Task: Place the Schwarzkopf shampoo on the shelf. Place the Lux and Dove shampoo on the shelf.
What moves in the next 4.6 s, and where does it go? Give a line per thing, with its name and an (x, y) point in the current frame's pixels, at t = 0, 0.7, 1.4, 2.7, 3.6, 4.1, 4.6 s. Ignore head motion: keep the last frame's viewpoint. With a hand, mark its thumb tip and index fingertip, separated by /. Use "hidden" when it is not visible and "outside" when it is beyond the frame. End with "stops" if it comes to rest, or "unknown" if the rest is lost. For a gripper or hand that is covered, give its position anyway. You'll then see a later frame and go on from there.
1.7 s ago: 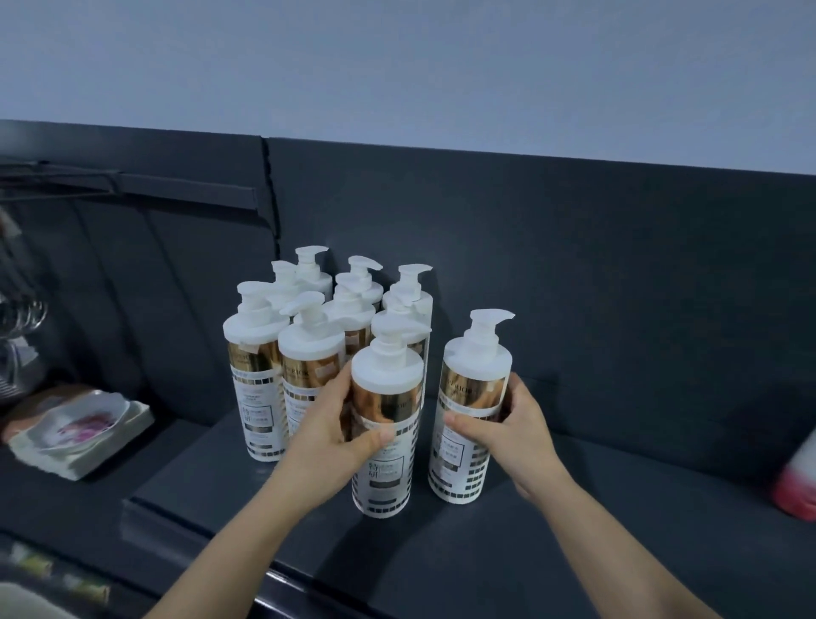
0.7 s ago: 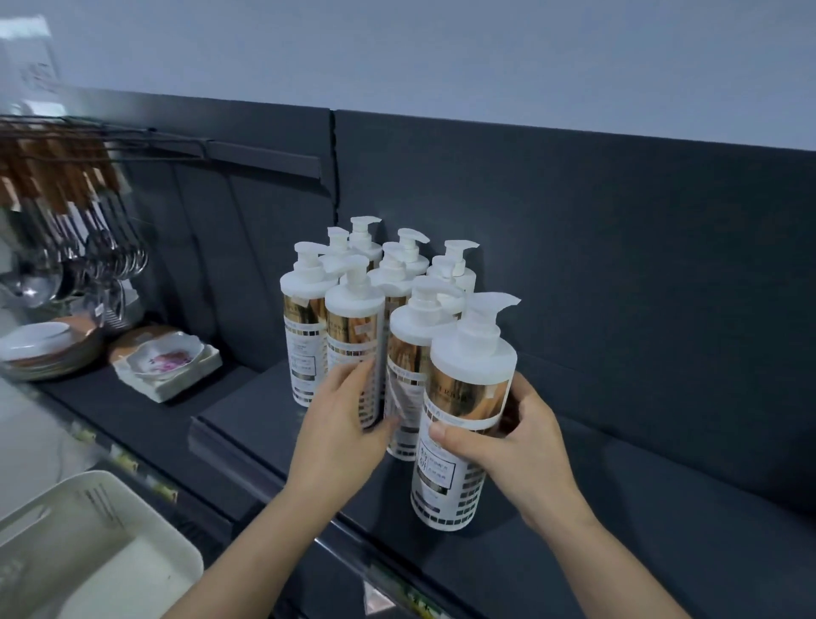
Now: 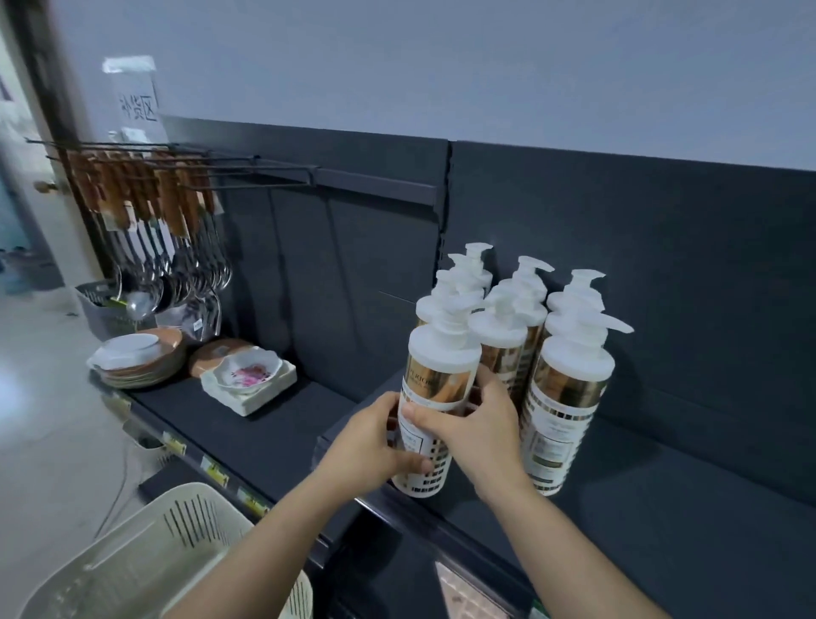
white and gold Schwarzkopf pump bottle: (435, 402) (421, 388) stops
white and purple Lux bottle: (342, 365) (316, 376) hidden hidden outside outside hidden
left hand: (431, 467)/(421, 406) (420, 442)/(413, 392) outside/(119, 591) outside outside outside outside
right hand: (402, 414)/(438, 367) (386, 391)/(440, 353) outside/(238, 538) outside outside outside outside

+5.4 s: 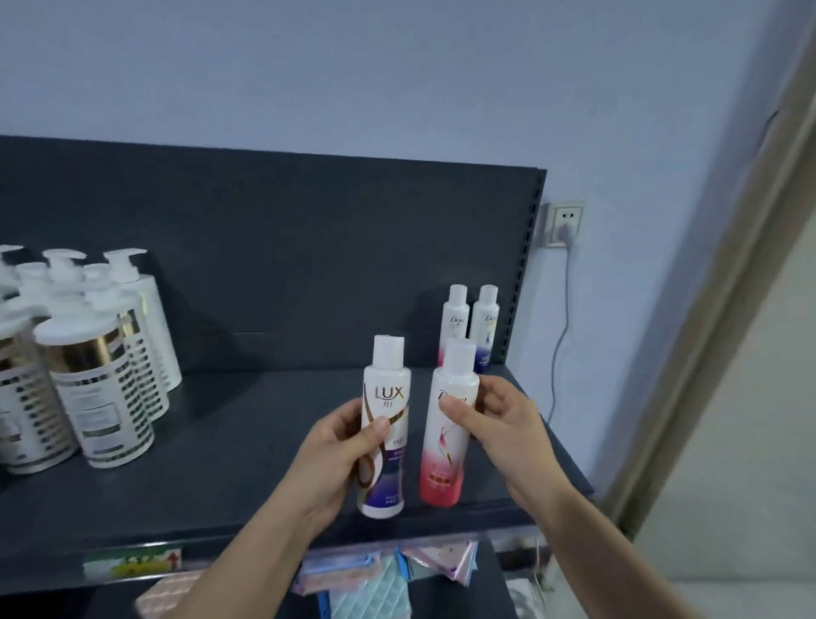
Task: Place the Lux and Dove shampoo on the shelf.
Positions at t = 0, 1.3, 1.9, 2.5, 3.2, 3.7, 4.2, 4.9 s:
white and purple Lux bottle: (384, 430) (458, 348) stops
white and pink Dove bottle: (447, 426) (494, 343) stops
left hand: (387, 428)/(394, 409) (462, 350)/(455, 331) (460, 354)/(451, 331) (313, 426)/(278, 390) outside unknown
right hand: (442, 402)/(454, 380) (490, 335)/(492, 323) (500, 324)/(516, 299) (370, 410)/(355, 372) outside unknown

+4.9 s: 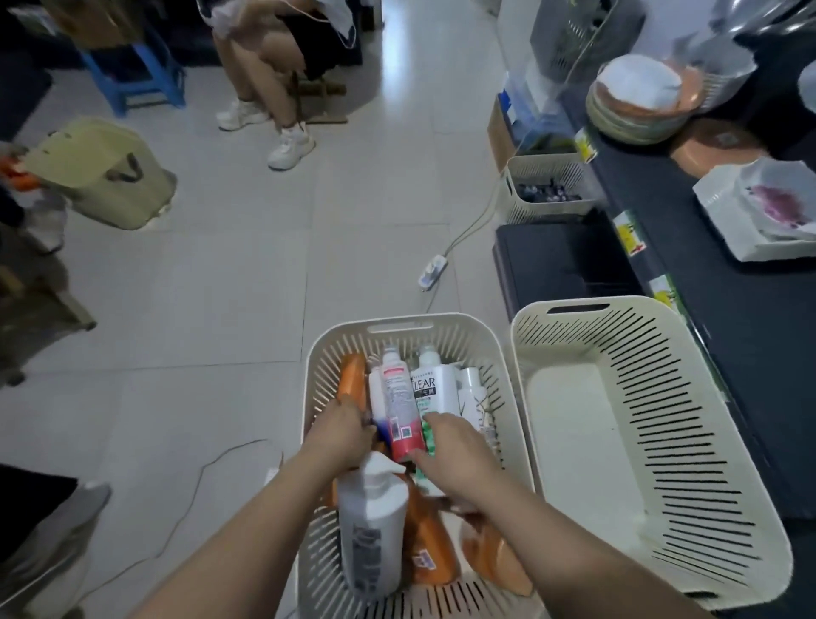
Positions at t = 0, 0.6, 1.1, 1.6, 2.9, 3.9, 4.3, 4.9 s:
white and blue Dove bottle: (377, 398) (377, 398) (396, 401) (413, 382) hidden hidden hidden hidden
white and pink Dove bottle: (400, 406) (401, 401) (449, 408) (456, 415) outside hidden hidden hidden
left hand: (372, 424)/(355, 408) (370, 412)/(358, 356) (399, 389)/(390, 356) (410, 401)/(411, 368) outside unknown
right hand: (408, 447)/(419, 433) (382, 410)/(410, 398) (438, 417)/(454, 399) (452, 411)/(455, 397) outside unknown

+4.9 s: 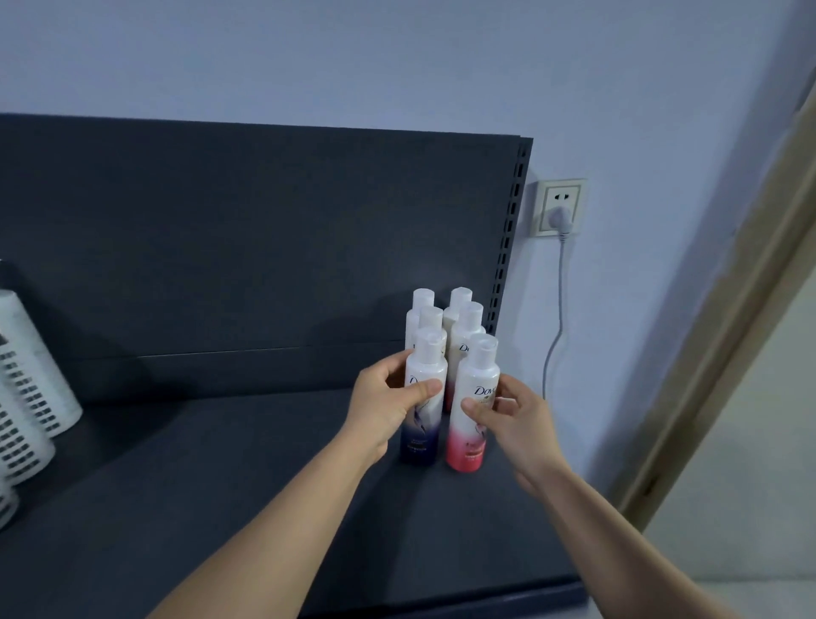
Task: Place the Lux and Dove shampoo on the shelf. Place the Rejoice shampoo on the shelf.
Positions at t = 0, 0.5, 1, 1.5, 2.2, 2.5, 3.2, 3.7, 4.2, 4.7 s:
white and blue Dove bottle: (423, 398) (445, 387) (450, 383) (447, 392) (442, 404) hidden hidden hidden hidden hidden
white and pink Dove bottle: (473, 405) (467, 388) (461, 385) (458, 393) (458, 393) hidden hidden hidden hidden hidden
left hand: (439, 385)/(424, 349) (443, 398)/(428, 362) (446, 393)/(425, 360) (323, 441)/(299, 403) outside unknown
right hand: (465, 406)/(471, 383) (466, 389)/(477, 360) (459, 390)/(481, 355) (398, 402)/(399, 361) outside outside unknown

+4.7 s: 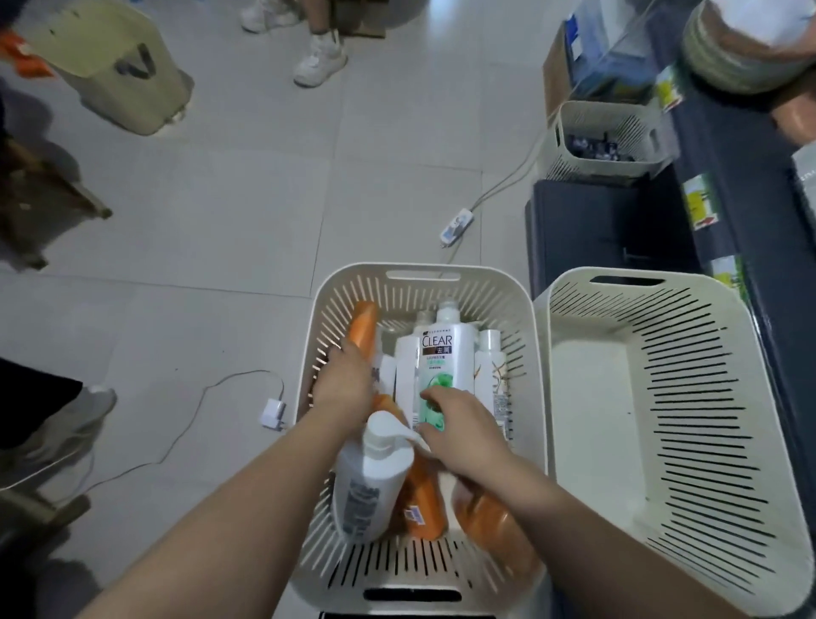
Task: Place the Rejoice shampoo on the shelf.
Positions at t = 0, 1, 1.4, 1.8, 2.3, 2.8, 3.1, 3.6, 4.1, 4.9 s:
orange Rejoice bottle: (360, 342) (458, 352) (483, 369) (487, 382) (496, 363) (527, 362) (528, 364) (536, 366) (521, 389) (539, 490)
orange Rejoice bottle: (420, 485) (420, 485) (420, 485) (420, 485) (420, 485) (420, 485) (420, 485) (420, 485) (420, 485) (395, 463)
white Clear pump bottle: (371, 481) (371, 481) (366, 489) (355, 426) (368, 500) (396, 501) (396, 501) (396, 501) (366, 508) (404, 584)
white Clear bottle with green label: (442, 373) (442, 373) (442, 373) (442, 373) (442, 373) (446, 388) (445, 388) (411, 385) stops
left hand: (366, 368)/(343, 348) (432, 390)/(423, 359) (376, 435)/(380, 398) (395, 318)/(384, 299) (388, 409)/(402, 379) (458, 400)/(421, 333) (484, 387)/(412, 344) (444, 376)/(371, 334) (420, 432)/(392, 407) (414, 545)/(423, 477)
right hand: (416, 417)/(422, 387) (424, 383)/(461, 347) (445, 400)/(488, 361) (452, 408)/(495, 374) (464, 395)/(509, 358) (483, 385)/(529, 358) (483, 387)/(527, 363) (489, 387)/(534, 354) (477, 415)/(517, 374) (510, 488)/(527, 444)

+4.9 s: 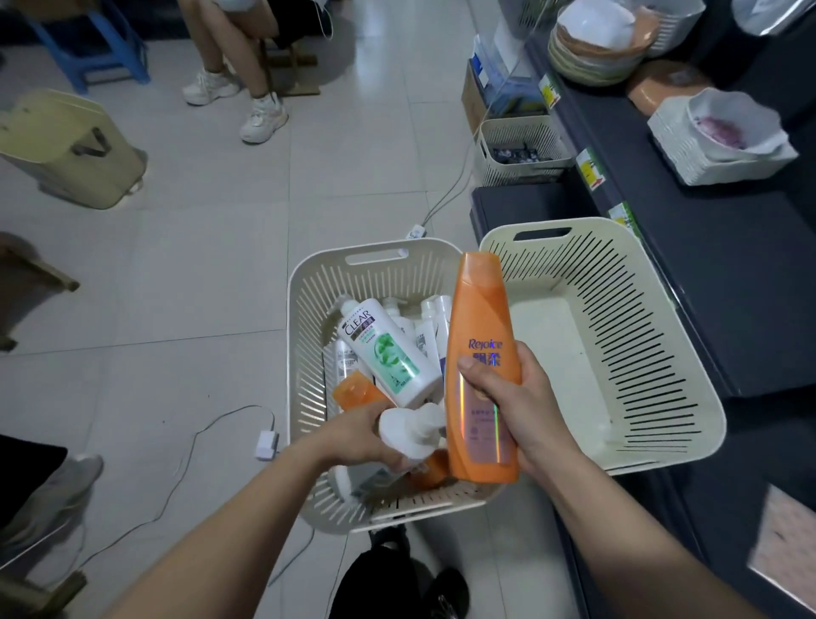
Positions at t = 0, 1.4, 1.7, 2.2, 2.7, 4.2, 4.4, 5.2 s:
orange Rejoice bottle: (482, 368) (556, 412) (644, 423) outside hidden hidden hidden hidden
orange Rejoice bottle: (383, 424) (411, 309) (483, 295) (805, 419) outside hidden hidden hidden
white Clear pump bottle: (389, 453) (432, 480) (432, 480) (432, 480) hidden hidden hidden hidden
left hand: (405, 469)/(406, 420) (433, 281)/(415, 264) (505, 199)/(506, 215) outside unknown
right hand: (458, 366)/(472, 347) (542, 400)/(549, 386) (631, 407)/(634, 385) outside unknown

